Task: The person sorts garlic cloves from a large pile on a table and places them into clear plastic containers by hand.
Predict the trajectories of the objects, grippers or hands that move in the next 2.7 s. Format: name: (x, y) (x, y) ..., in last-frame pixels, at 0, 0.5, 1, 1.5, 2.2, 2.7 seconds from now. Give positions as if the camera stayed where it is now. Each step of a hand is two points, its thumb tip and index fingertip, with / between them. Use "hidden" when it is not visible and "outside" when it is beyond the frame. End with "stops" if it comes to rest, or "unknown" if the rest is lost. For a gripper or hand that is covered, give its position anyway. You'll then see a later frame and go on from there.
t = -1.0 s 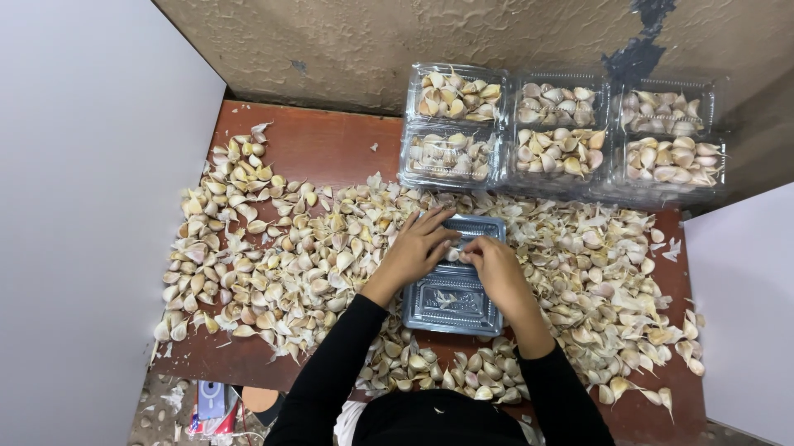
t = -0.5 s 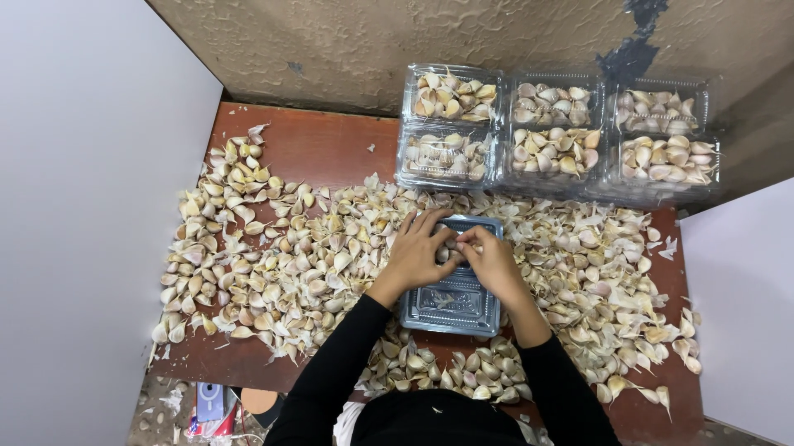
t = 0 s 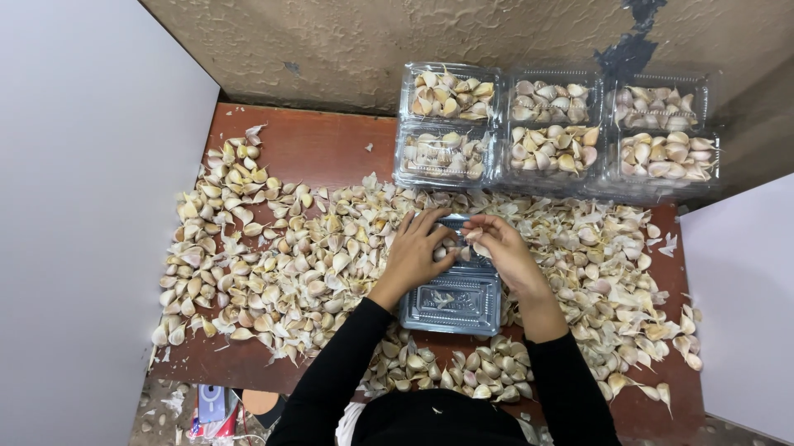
pale garlic clove: (478, 243) (471, 243) (473, 249) (469, 246) (461, 240) (460, 241)
left hand: (456, 256)/(454, 240) (456, 258)/(452, 222) (458, 252)/(459, 213) (434, 239)/(447, 208) (449, 247)/(463, 219) (451, 248)/(459, 215)
right hand: (476, 239)/(472, 220) (466, 235)/(463, 214) (478, 257)/(473, 232) (470, 261)/(470, 236) (462, 258)/(464, 231) (463, 256)/(462, 227)

